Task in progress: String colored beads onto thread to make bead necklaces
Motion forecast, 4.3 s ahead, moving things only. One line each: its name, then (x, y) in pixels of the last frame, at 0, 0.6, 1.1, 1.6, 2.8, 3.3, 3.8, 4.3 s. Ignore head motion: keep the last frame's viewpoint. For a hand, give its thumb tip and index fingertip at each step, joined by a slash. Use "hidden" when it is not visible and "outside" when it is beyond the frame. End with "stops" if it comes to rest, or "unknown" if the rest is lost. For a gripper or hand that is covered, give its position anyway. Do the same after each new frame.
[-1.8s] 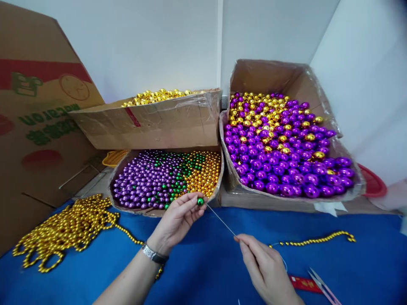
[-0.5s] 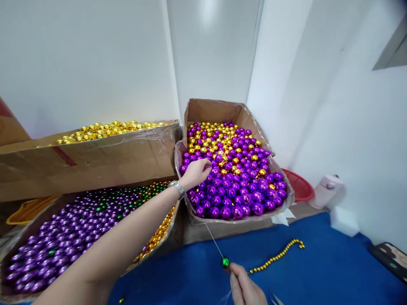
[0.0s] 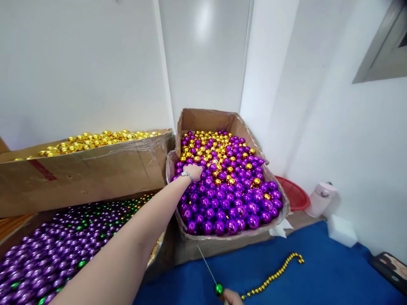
long threaded needle: hidden (201, 264) (182, 288) outside outside outside (171, 293) (168, 290)
small green bead: hidden (213, 290) outside outside outside outside outside outside
large gold bead: hidden (175, 219) (155, 259) (154, 294) outside outside outside outside
left hand: (204, 174)/(203, 171) (171, 214)/(179, 206) (153, 257)/(163, 239) outside/(160, 276) outside outside (101, 283)/(116, 263) (109, 283)/(113, 283)

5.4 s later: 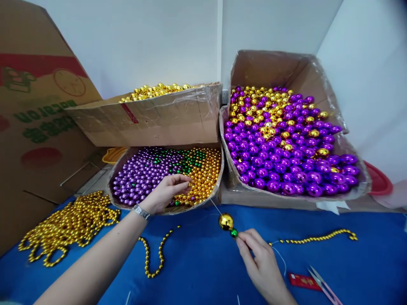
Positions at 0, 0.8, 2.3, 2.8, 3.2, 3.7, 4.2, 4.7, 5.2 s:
long threaded needle: (218, 209) (218, 209) hidden hidden hidden (202, 244) (210, 241) (212, 245) (214, 248)
large green bead: hidden hidden hidden hidden outside (167, 224) (189, 233) (190, 238) (197, 240)
left hand: (191, 184)/(192, 182) (197, 197)/(197, 199) (218, 261)/(223, 254) outside outside (156, 217)/(172, 213) (181, 230)/(188, 213) (190, 241)/(193, 217) (199, 250)/(199, 225)
right hand: (241, 241)/(232, 242) (240, 241)/(234, 245) (233, 270)/(228, 253) unknown

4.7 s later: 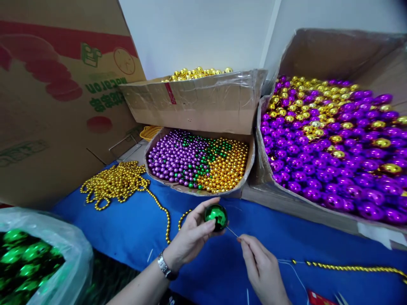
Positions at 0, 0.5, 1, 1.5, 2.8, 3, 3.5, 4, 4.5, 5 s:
long threaded needle: (231, 232) (233, 235) (235, 210) (236, 206) (233, 206) (232, 204) (232, 207) (242, 215) (252, 205) (321, 228)
large gold bead: hidden hidden hidden hidden (268, 257) (267, 256) hidden hidden hidden (278, 229)
large green bead: (216, 219) (222, 223) (246, 226) (247, 224) (242, 223) (241, 219) (240, 220) (234, 233) (250, 226) (263, 220)
small gold bead: hidden hidden hidden hidden hidden (224, 184) (225, 194) hidden hidden hidden
left hand: (216, 222)/(218, 200) (224, 232)/(225, 209) (208, 179)/(210, 179) (213, 177)/(211, 173) (220, 177)/(222, 176) (223, 181)/(226, 179) (228, 198)/(230, 192) (235, 215)/(235, 218) (267, 261)/(273, 231) (269, 232)/(275, 214)
right hand: (245, 247)/(237, 241) (243, 244)/(234, 239) (260, 243)/(252, 242) (262, 243)/(253, 239) (261, 245)/(250, 242) (260, 242)/(248, 238) (260, 245)/(250, 235) (252, 240)/(245, 224) (267, 229)/(257, 225) unknown

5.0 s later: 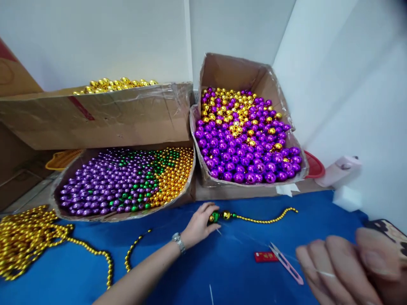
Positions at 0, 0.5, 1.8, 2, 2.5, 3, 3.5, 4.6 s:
long threaded needle: (235, 207) (297, 204) (200, 222) (202, 223) (204, 227) (200, 229) (196, 211) (188, 218)
large green bead: (215, 217) (205, 219) stops
large purple bead: hidden hidden (181, 198) (183, 202) (184, 212) (179, 215) (207, 223) (199, 230)
left hand: (218, 226)/(220, 207) (221, 196)/(230, 181) (178, 196)/(177, 191) (184, 203)/(180, 194) (186, 216)/(182, 203) (181, 218)/(178, 206) (156, 204)/(160, 201) (171, 205)/(170, 200)
right hand: (382, 266)/(377, 288) (281, 227)/(272, 233) (221, 246)/(212, 242) (219, 245)/(211, 240) (218, 244)/(211, 235) (214, 245)/(206, 238) (217, 238)/(211, 232) (212, 244)/(204, 240)

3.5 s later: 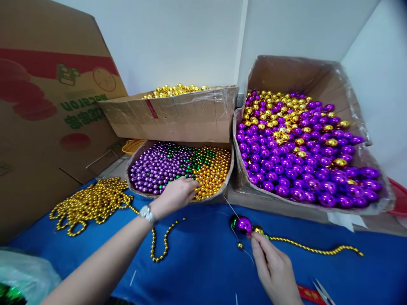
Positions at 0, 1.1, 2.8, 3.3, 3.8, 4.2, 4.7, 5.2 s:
long threaded needle: (233, 211) (225, 216) hidden (256, 202) (248, 197) (233, 206) (233, 212) (231, 215)
large purple bead: (244, 226) (235, 231) hidden hidden (262, 222) (250, 229) (244, 230) (241, 232)
small green bead: hidden (214, 198) hidden hidden (255, 210) (240, 217) (236, 217) (234, 219)
large gold bead: hidden hidden hidden (263, 123) (238, 172) (223, 188) (228, 201) (228, 206)
left hand: (198, 195)/(200, 193) (214, 199)/(212, 194) (266, 122)/(263, 119) (267, 127)/(264, 123) (236, 168)/(240, 163) (222, 186)/(224, 179) (227, 199)/(230, 192) (230, 207)/(226, 191)
right hand: (255, 246)/(247, 237) (249, 250)/(240, 243) unknown

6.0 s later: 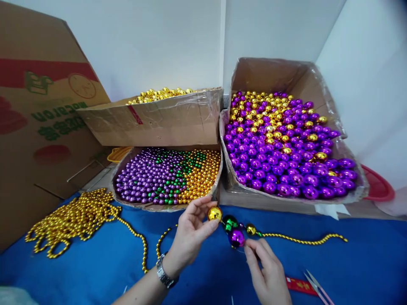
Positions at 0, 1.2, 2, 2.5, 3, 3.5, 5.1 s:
long threaded needle: (223, 224) (213, 207) (207, 205) (213, 212) (223, 224) (240, 183) hidden
large green bead: (230, 222) (230, 222) (230, 222) (230, 222) (230, 222) (246, 243) (236, 230)
large purple bead: (236, 238) (236, 237) (232, 235) (227, 249) (220, 257) (233, 249) (215, 229)
small green bead: (228, 228) (229, 227) (225, 225) (222, 241) (219, 250) hidden hidden
large gold bead: (215, 215) (220, 216) (213, 214) (213, 232) (220, 238) (229, 243) (207, 238)
small purple bead: hidden hidden (200, 198) (208, 224) (222, 235) hidden (211, 247)
left hand: (218, 221)/(210, 199) (177, 187)/(179, 188) (203, 200)/(202, 195) (212, 222)/(212, 223) (216, 209)/(217, 210) (240, 237)/(244, 206) outside
right hand: (249, 249)/(242, 247) (246, 243)/(242, 234) (244, 242)/(241, 232) (236, 251)/(232, 243) (231, 237)/(221, 232) (246, 200)/(233, 207) unknown

